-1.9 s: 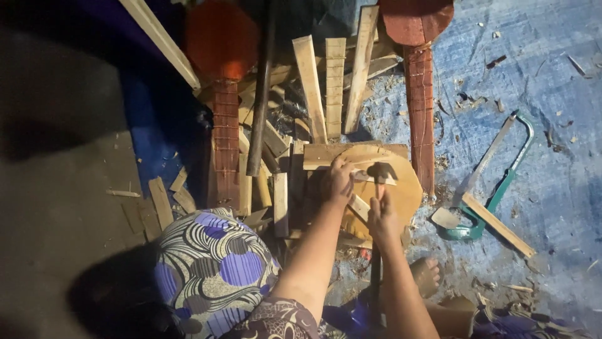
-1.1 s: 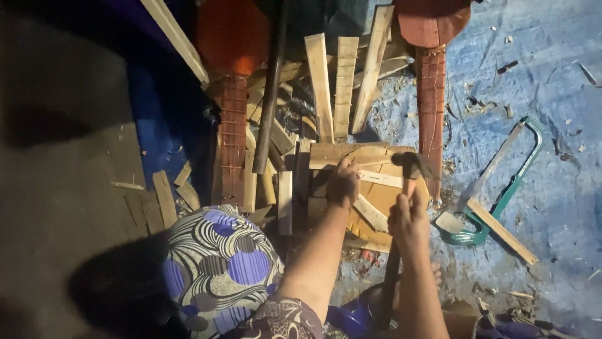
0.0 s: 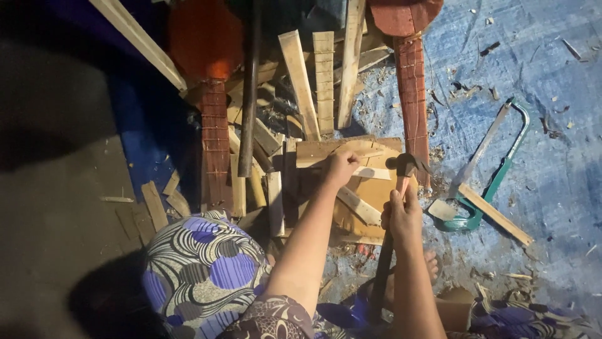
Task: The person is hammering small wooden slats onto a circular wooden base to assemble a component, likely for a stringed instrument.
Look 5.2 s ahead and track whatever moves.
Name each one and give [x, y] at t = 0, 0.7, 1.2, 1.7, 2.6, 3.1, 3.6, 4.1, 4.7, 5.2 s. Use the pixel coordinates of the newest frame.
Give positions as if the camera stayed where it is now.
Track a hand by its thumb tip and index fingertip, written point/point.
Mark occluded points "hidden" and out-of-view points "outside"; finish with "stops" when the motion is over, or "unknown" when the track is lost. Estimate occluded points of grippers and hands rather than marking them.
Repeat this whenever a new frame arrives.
claw hammer with orange and black handle: [402, 186] [400, 187] [382, 186] [381, 184] [383, 178] [378, 180] [406, 180] [397, 183] stops
left hand: [357, 163]/[357, 163] [358, 167]/[358, 170] [360, 168]/[358, 172] [359, 169]/[359, 171] [347, 167]/[348, 167] [348, 165]/[352, 167] [360, 163]/[362, 166] [372, 165]/[366, 167] [365, 163]/[364, 169] [368, 159]/[369, 161]
right hand: [399, 190]/[401, 183] [395, 192]/[398, 184] [376, 195]/[388, 186] [372, 195]/[384, 181] [375, 188]/[380, 178] [368, 189]/[377, 179] [403, 188]/[412, 174] [398, 190]/[399, 179] [396, 190]/[397, 182] [392, 190]/[394, 184]

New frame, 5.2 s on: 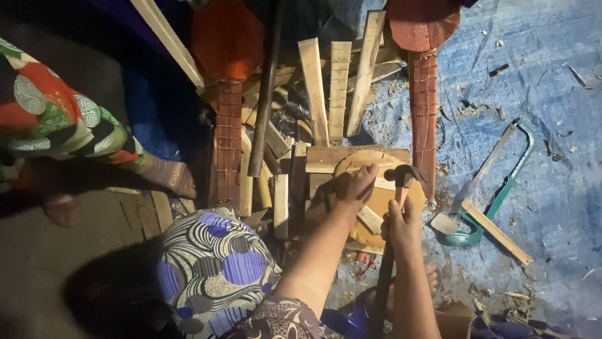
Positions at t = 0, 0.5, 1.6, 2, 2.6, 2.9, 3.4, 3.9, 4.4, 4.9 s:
claw hammer with orange and black handle: [401, 196] [397, 195] [386, 200] [385, 201] [387, 203] [388, 205] [392, 206] [391, 205] [387, 201] [386, 195]
left hand: [372, 169]/[373, 170] [370, 179]/[367, 169] [366, 186]/[358, 184] [365, 185]/[361, 186] [356, 182]/[361, 173] [356, 182]/[358, 172] [358, 181]/[361, 172] [362, 178]/[366, 174] [359, 177]/[360, 169] [361, 180]/[358, 174]
right hand: [397, 200]/[398, 194] [391, 200]/[398, 193] [379, 207]/[393, 201] [374, 209]/[389, 201] [373, 209]/[387, 203] [381, 209]/[391, 201] [389, 212]/[391, 203] [388, 210]/[390, 203] [385, 206]/[387, 200] [378, 202]/[389, 194]

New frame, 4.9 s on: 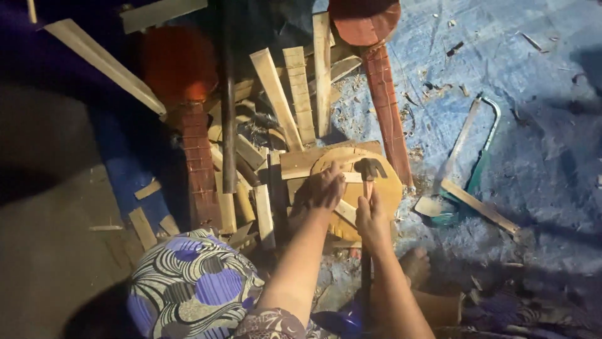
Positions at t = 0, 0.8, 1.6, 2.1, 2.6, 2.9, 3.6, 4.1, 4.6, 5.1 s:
claw hammer with orange and black handle: [368, 188] [362, 189] [369, 182] [369, 180] [378, 182] [366, 190] [398, 183] [396, 189] [415, 181] [391, 184]
right hand: [361, 197]/[372, 187] [351, 200]/[363, 186] [361, 194]/[371, 177] [360, 189]/[372, 168] [368, 194]/[374, 183] [360, 195]/[371, 186] [385, 191]/[383, 188] [382, 196]/[385, 185] [406, 189]/[401, 178] [385, 191]/[382, 184]

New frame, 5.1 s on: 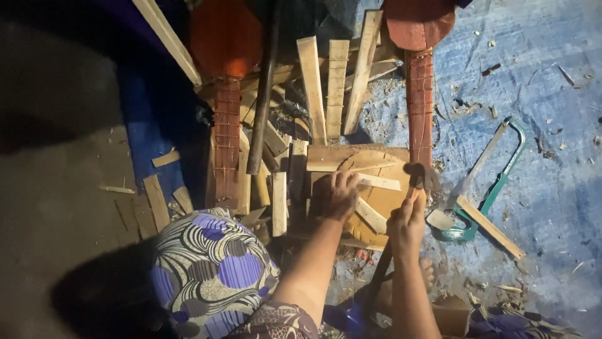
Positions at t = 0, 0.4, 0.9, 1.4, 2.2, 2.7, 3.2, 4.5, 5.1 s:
claw hammer with orange and black handle: [413, 194] [376, 199] [410, 187] [386, 182] [480, 175] [405, 171] [378, 218] [369, 223] [400, 218]
left hand: [358, 186]/[359, 174] [354, 184]/[352, 176] [351, 183]/[352, 174] [350, 184]/[350, 176] [349, 182]/[349, 171] [352, 180]/[348, 179] [334, 174]/[333, 165] [333, 184]/[330, 174] [340, 181]/[332, 188]
right hand: [407, 200]/[404, 193] [386, 208]/[382, 198] [404, 195]/[402, 182] [373, 178]/[382, 159] [477, 180]/[480, 167] [408, 172]/[399, 167] [380, 227]/[374, 220] [364, 220]/[365, 216] [401, 221]/[391, 219]

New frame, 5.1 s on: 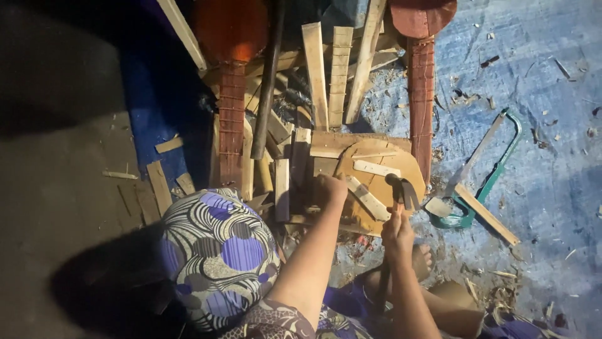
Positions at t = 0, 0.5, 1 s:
claw hammer with orange and black handle: [397, 211] [411, 219] [424, 221]
left hand: [339, 175]/[330, 182] [331, 181]/[330, 184] [319, 169]/[315, 171]
right hand: [398, 214]/[388, 212] [399, 217]/[403, 228] [414, 217]/[423, 209]

